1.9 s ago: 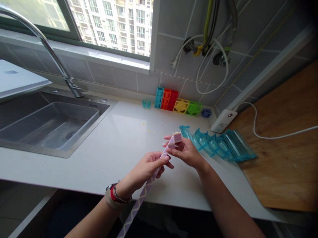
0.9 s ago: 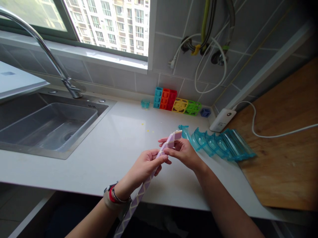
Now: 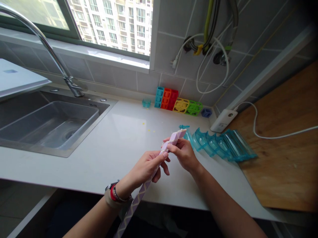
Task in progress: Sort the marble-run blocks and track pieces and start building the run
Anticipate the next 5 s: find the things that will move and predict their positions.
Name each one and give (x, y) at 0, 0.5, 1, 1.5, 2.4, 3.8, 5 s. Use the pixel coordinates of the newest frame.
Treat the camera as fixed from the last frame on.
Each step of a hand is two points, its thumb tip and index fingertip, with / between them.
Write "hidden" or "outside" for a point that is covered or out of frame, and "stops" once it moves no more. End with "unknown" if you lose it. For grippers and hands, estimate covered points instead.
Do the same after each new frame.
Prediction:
pink and lilac snake twist puzzle: (146, 186) (151, 184) (147, 184) (148, 183) (151, 178) stops
right hand: (167, 146)/(164, 142) (173, 143)/(165, 141) (169, 144)/(164, 139) (170, 154)/(164, 136) (172, 148)/(169, 137) (172, 144)/(166, 138) (169, 153)/(169, 146)

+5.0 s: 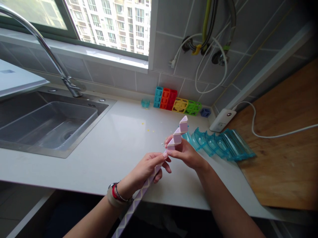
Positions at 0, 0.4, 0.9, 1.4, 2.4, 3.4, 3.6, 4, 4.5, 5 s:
pink and lilac snake twist puzzle: (152, 177) (151, 173) (151, 172) (157, 172) (153, 169) (154, 162) (156, 162) (157, 163) (159, 163) (157, 160)
left hand: (168, 152)/(171, 163) (167, 152)/(170, 159) (167, 152)/(168, 160) (166, 158)/(174, 164) (166, 151)/(166, 159) (166, 150)/(166, 158) (166, 150)/(167, 158) stops
right hand: (168, 153)/(168, 146) (166, 148)/(163, 143) (166, 149)/(163, 143) (172, 148)/(164, 145) (167, 141)/(165, 138) (165, 148)/(163, 142) (167, 148)/(163, 143) (171, 149)/(164, 143) (174, 139)/(166, 136) (167, 144)/(164, 135)

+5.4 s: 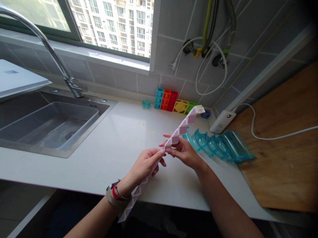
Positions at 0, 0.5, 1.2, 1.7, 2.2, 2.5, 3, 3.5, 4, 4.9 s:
pink and lilac snake twist puzzle: (160, 156) (159, 152) (163, 157) (163, 153) (164, 148) (166, 145) (168, 142) (168, 144) (170, 146) (173, 137)
left hand: (166, 149)/(167, 158) (167, 152)/(167, 156) (170, 159)/(173, 158) (169, 156)/(169, 160) (165, 151)/(169, 159) (164, 149)/(169, 157) (166, 153)/(166, 158) (167, 153)/(171, 159) (168, 155)/(169, 158) (164, 149)/(167, 158)
right hand: (166, 151)/(164, 136) (164, 146)/(165, 145) (171, 145)/(167, 133) (168, 142)/(166, 137) (166, 147)/(166, 133) (166, 149)/(165, 138) (166, 145)/(169, 134) (168, 144)/(169, 136) (174, 140)/(172, 130) (166, 147)/(165, 136)

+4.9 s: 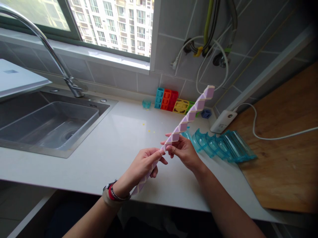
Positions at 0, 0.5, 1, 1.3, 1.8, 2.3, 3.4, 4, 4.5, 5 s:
pink and lilac snake twist puzzle: (174, 137) (172, 134) (178, 136) (173, 138) (174, 141) (169, 135) (168, 133) (166, 132) (172, 134) (172, 132)
left hand: (165, 149)/(168, 158) (163, 148)/(166, 156) (168, 152)/(167, 155) (167, 151)/(171, 158) (168, 156)/(169, 156) (164, 155)/(162, 150) (167, 158)/(164, 159) (167, 159)/(166, 158) (165, 154)/(165, 160) (165, 150)/(167, 157)
right hand: (166, 147)/(165, 136) (168, 144)/(165, 136) (164, 146)/(163, 143) (167, 144)/(166, 142) (173, 142)/(172, 131) (165, 145)/(166, 142) (165, 147)/(166, 143) (166, 147)/(165, 138) (166, 144)/(169, 140) (172, 139)/(170, 139)

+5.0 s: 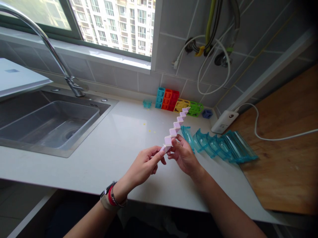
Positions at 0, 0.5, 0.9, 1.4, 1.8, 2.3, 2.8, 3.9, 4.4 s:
pink and lilac snake twist puzzle: (173, 132) (174, 132) (176, 133) (175, 133) (181, 124) (186, 125) (190, 134) (180, 126) (178, 126)
left hand: (166, 150)/(168, 158) (165, 151)/(169, 156) (167, 153)/(168, 161) (166, 152)/(166, 160) (164, 150)/(164, 163) (164, 150)/(164, 158) (167, 153)/(165, 160) (164, 155)/(162, 149) (166, 156)/(163, 150)
right hand: (173, 140)/(171, 139) (173, 139)/(172, 139) (173, 140)/(172, 139) (168, 145)/(166, 139) (166, 149)/(165, 136) (166, 150)/(167, 136) (166, 145)/(171, 139) (165, 146)/(169, 137) (165, 146)/(168, 136)

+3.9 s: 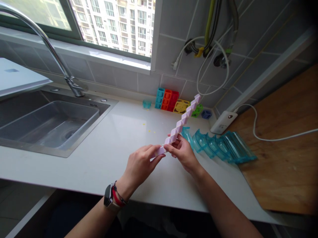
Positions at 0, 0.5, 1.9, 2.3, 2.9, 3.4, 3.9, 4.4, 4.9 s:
pink and lilac snake twist puzzle: (179, 126) (177, 126) (176, 126) (176, 127) (176, 125) (175, 124) (180, 119) (185, 114) (198, 133)
left hand: (163, 155)/(161, 150) (165, 156)/(162, 150) (165, 156)/(161, 152) (166, 156)/(162, 154) (165, 151)/(165, 153) (164, 150)/(166, 153) (163, 147)/(165, 157) (161, 147)/(164, 159) (164, 150)/(163, 156)

